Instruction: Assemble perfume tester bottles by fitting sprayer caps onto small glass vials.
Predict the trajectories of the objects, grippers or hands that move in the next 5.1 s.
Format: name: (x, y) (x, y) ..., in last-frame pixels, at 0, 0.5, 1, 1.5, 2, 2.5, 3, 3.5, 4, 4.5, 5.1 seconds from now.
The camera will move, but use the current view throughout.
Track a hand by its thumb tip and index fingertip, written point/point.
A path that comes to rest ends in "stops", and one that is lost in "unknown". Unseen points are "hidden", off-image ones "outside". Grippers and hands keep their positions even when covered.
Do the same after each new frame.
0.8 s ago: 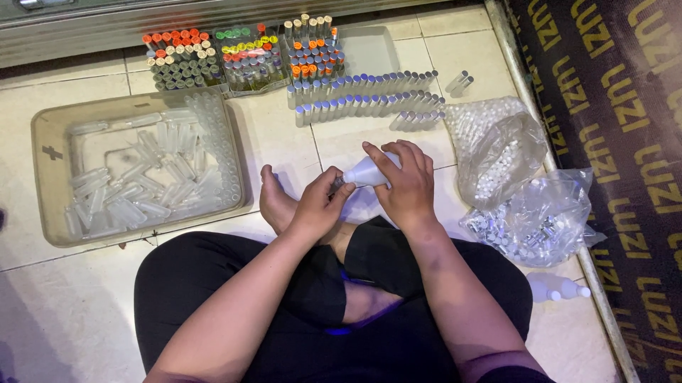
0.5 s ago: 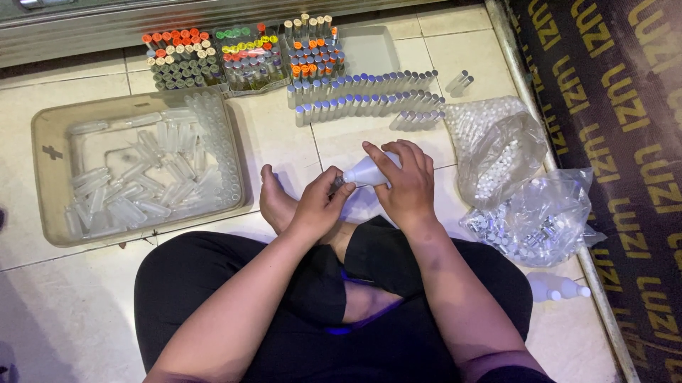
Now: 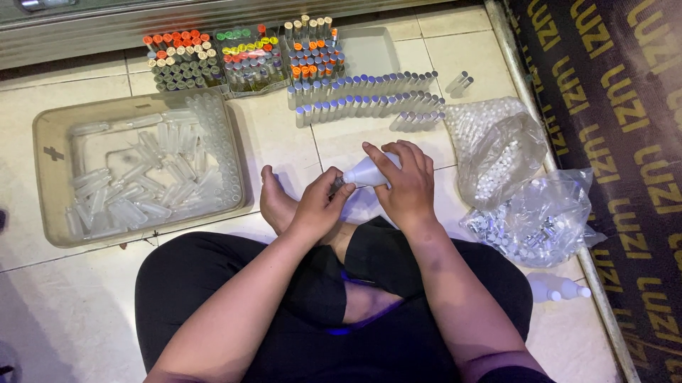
small clear glass vial: (337, 185) (336, 185) (337, 184) (326, 175) (327, 172) (320, 179) (327, 193) (344, 214) (361, 214) (359, 207) (351, 209)
left hand: (354, 183)/(344, 189) (353, 185)/(344, 189) (353, 182)/(345, 188) (337, 173)/(338, 176) (335, 172)/(337, 173) (328, 180)/(330, 179) (335, 196)/(335, 193) (353, 218)/(355, 210) (374, 223)/(375, 213) (371, 216)/(372, 206) (364, 215)/(364, 206)
right hand: (382, 176)/(366, 148) (382, 176)/(365, 147) (362, 188)/(359, 149) (360, 179)/(371, 154) (358, 180)/(368, 156) (368, 193)/(385, 161) (395, 237)/(400, 235) (470, 221)/(464, 219) (485, 191)/(483, 180) (482, 188)/(484, 183) (494, 194)/(487, 179)

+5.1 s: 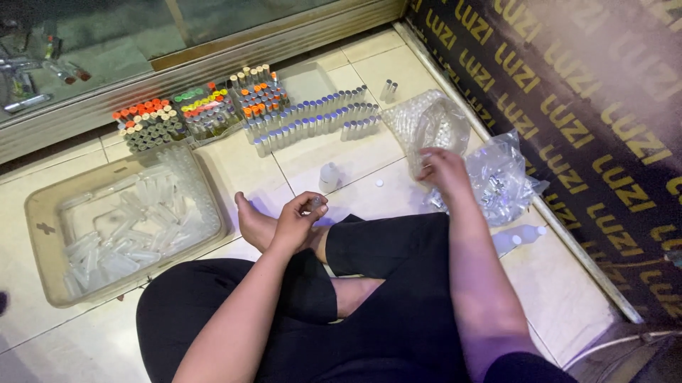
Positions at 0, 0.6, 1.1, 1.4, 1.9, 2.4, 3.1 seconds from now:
small clear glass vial: (314, 204) (316, 206) (322, 207) (324, 210) (332, 215) (331, 215) (328, 222)
left hand: (327, 206)/(324, 199) (329, 207)/(327, 201) (338, 210)/(334, 202) (341, 210)/(339, 204) (344, 218)/(343, 216) (342, 220)/(342, 218) (336, 226)/(336, 225)
right hand: (426, 161)/(421, 153) (331, 204)/(329, 194) (331, 200)/(329, 193) (332, 200)/(335, 195) (337, 211)/(341, 210) (336, 210)/(342, 208) (330, 217)/(337, 216)

